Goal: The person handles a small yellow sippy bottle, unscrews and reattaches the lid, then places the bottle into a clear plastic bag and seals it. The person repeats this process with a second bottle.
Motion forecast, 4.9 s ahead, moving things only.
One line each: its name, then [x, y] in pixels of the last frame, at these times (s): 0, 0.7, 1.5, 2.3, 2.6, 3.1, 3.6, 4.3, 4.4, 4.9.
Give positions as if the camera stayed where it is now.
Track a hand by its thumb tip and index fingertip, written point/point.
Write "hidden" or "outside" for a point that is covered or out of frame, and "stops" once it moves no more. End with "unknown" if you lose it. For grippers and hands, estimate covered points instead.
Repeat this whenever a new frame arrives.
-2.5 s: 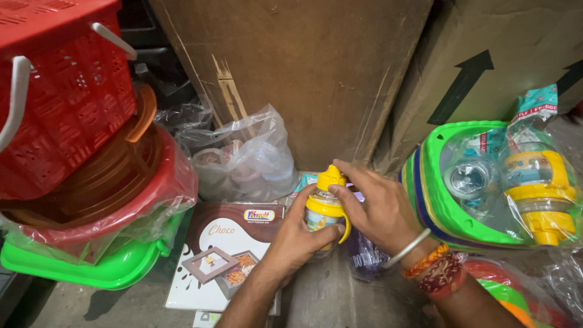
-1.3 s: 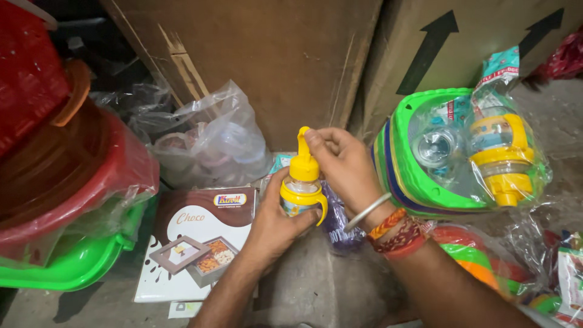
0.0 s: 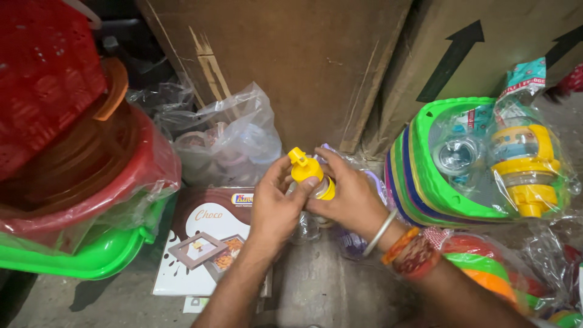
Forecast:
small sippy bottle with yellow handles: [316, 189] [304, 190] [299, 190] [305, 178] [307, 174] [296, 181] [288, 186] [304, 172] [305, 175] [311, 194]
yellow flip lid with straw: [305, 169] [289, 162] [282, 158] [310, 136] [339, 152] [332, 161] [325, 168] [347, 150] [345, 153] [331, 172]
left hand: [314, 178]/[302, 153] [292, 169]/[288, 149] [290, 167]/[290, 144] [279, 164]/[306, 160] [292, 169]/[293, 157] [270, 163]/[274, 156] [260, 160]/[280, 168] [304, 177]/[284, 156] [316, 192]/[281, 154] [318, 205]/[300, 175]
right hand: [304, 204]/[318, 151] [291, 212]/[306, 167] [288, 213]/[299, 173] [303, 183]/[309, 147] [341, 143]/[336, 139] [326, 172]/[324, 153] [319, 185]/[318, 154] [337, 159]/[345, 124] [335, 166]/[340, 130] [320, 186]/[324, 150]

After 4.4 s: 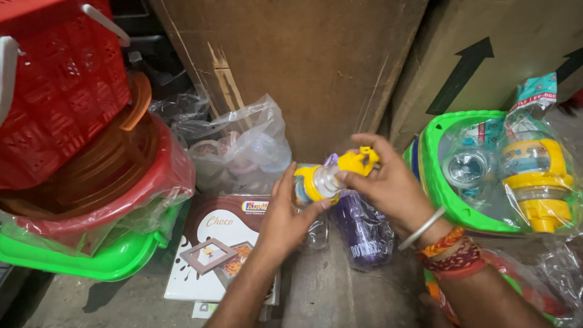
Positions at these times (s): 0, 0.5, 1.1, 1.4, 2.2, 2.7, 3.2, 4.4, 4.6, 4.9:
small sippy bottle with yellow handles: [314, 184] [321, 203] [319, 214] [302, 194] stops
yellow flip lid with straw: [354, 164] [340, 182] [363, 162] [366, 156] [334, 164] [342, 186] [334, 186] [331, 173] stops
left hand: [324, 201]/[291, 164] [327, 215]/[310, 184] [319, 215]/[306, 180] [313, 189]/[302, 172] [321, 194]/[329, 193] [332, 207]/[331, 197] [328, 208]/[332, 197] [326, 200]/[334, 191] stops
right hand: [344, 176]/[349, 141] [329, 195]/[334, 161] [349, 172]/[362, 137] [356, 165]/[373, 131] [340, 175]/[330, 153] [363, 149]/[343, 168] [356, 154]/[329, 166] [330, 190]/[334, 148] [333, 187]/[333, 154] [334, 185]/[334, 154]

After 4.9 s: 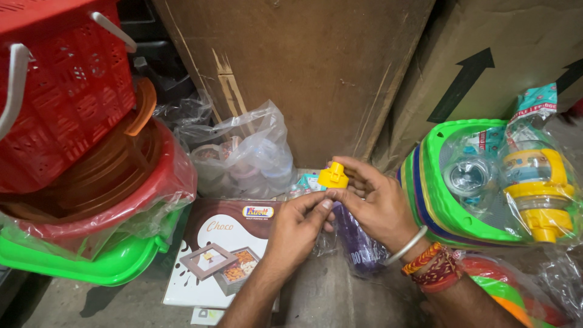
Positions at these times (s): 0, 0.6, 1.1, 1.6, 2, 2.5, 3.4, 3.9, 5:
small sippy bottle with yellow handles: [305, 201] [305, 201] [305, 201] [320, 206] [315, 199] [309, 194] [314, 203] [317, 200] [319, 176]
yellow flip lid with straw: [333, 177] [332, 170] [362, 157] [355, 156] [370, 121] [330, 141] [318, 182] [328, 176] [356, 153]
left hand: [329, 204]/[337, 198] [323, 196]/[332, 190] [307, 214]/[296, 185] [313, 215]/[309, 202] [309, 209]/[305, 197] [309, 205]/[303, 196] [317, 207]/[295, 161] [325, 210]/[296, 155] [288, 177]/[296, 171]
right hand: [335, 191]/[336, 160] [334, 187]/[342, 147] [351, 170]/[371, 135] [344, 170]/[358, 140] [364, 128]/[367, 113] [321, 159]/[328, 123] [322, 201]/[312, 167] [330, 193]/[326, 159] [357, 162]/[355, 146]

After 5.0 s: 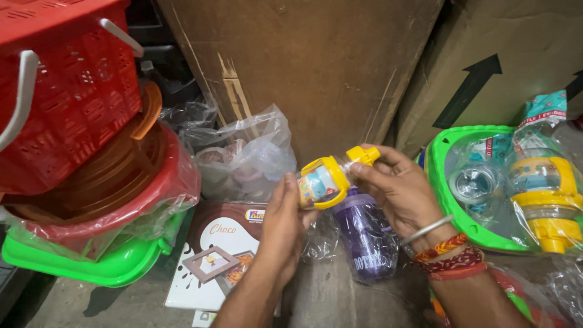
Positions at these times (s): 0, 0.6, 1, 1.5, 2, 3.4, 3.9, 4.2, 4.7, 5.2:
small sippy bottle with yellow handles: [322, 182] [321, 187] [318, 182] [320, 184] [322, 185] [322, 184] [321, 180] [326, 183] [332, 179] [311, 169]
yellow flip lid with straw: [361, 158] [358, 162] [356, 161] [356, 159] [358, 160] [354, 160] [354, 152] [348, 151] [342, 140] [312, 124]
left hand: [291, 180]/[300, 175] [282, 183]/[303, 193] [297, 189]/[303, 177] [286, 182]/[311, 191] [287, 181]/[309, 190] [294, 182]/[312, 184] [308, 192]/[300, 169] [331, 209]/[299, 167] [310, 192]/[313, 174] [298, 187]/[294, 163]
right hand: [362, 167]/[360, 150] [358, 172]/[357, 154] [357, 170]/[353, 151] [358, 170]/[355, 150] [360, 170]/[356, 151] [354, 171]/[352, 148] [357, 165]/[352, 144] [340, 177]/[335, 160] [329, 168]/[325, 153] [313, 151]/[303, 140]

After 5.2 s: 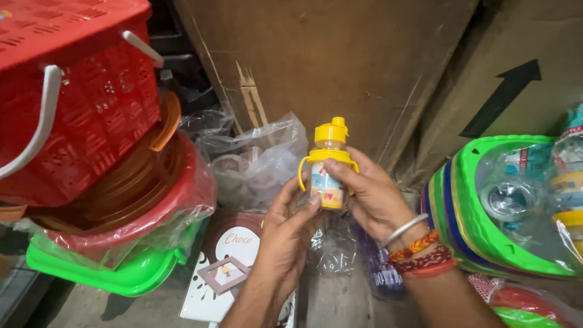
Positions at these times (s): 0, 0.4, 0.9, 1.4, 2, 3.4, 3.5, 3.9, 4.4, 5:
small sippy bottle with yellow handles: [329, 179] [339, 185] [357, 193] [367, 170] [361, 192] [370, 214] [371, 223] [367, 232] [356, 247] [369, 264]
yellow flip lid with straw: [331, 133] [336, 139] [358, 147] [371, 117] [364, 138] [353, 169] [346, 182] [350, 186] [328, 237] [330, 244]
clear plastic bag with teal header: [332, 244] [332, 244] [342, 249] [351, 221] [347, 235] [345, 183] [355, 173] [336, 190] [325, 192] [326, 204]
left hand: [315, 198]/[311, 172] [300, 190]/[309, 179] [336, 215]/[334, 212] [324, 194]/[324, 189] [307, 205]/[298, 203] [307, 212]/[309, 197] [305, 214]/[315, 199] [313, 211]/[307, 192] [308, 213]/[303, 203] [304, 204]/[299, 199]
right hand: [331, 161]/[321, 149] [337, 169]/[330, 156] [356, 175]/[349, 162] [372, 147]/[358, 137] [363, 178]/[355, 157] [375, 192]/[353, 183] [374, 203]/[351, 190] [369, 221]/[349, 200] [359, 273]/[332, 221] [364, 279]/[334, 237]

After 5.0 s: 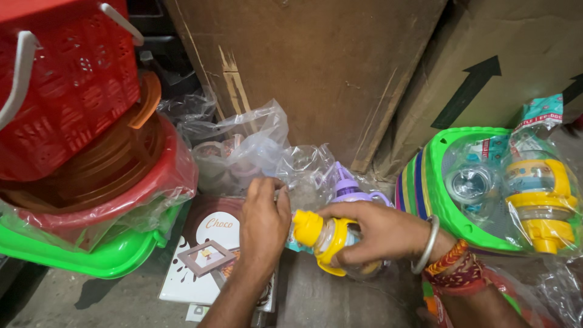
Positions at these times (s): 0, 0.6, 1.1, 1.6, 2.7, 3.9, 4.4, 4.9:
small sippy bottle with yellow handles: [344, 246] [347, 193] [345, 227] [343, 227] [329, 206] [317, 203] [306, 198] [318, 190]
yellow flip lid with straw: [308, 228] [332, 148] [312, 201] hidden [309, 175] [313, 172] [294, 168] [314, 155]
clear plastic bag with teal header: [302, 182] [306, 189] [299, 171] [306, 170] [294, 157] [309, 163] [294, 181] [306, 181]
left hand: [284, 190]/[280, 186] [300, 206]/[296, 191] [303, 213]/[299, 174] [311, 224]/[321, 180] [305, 220]/[312, 173] [296, 189]/[296, 184] [283, 178]/[301, 174] [307, 197]/[314, 181]
right hand: [340, 260]/[312, 222] [340, 181]/[343, 155] [334, 213]/[323, 200] [332, 206]/[342, 202] [343, 238]/[322, 174] [315, 242]/[327, 162] [317, 233]/[319, 172] [314, 226]/[331, 163]

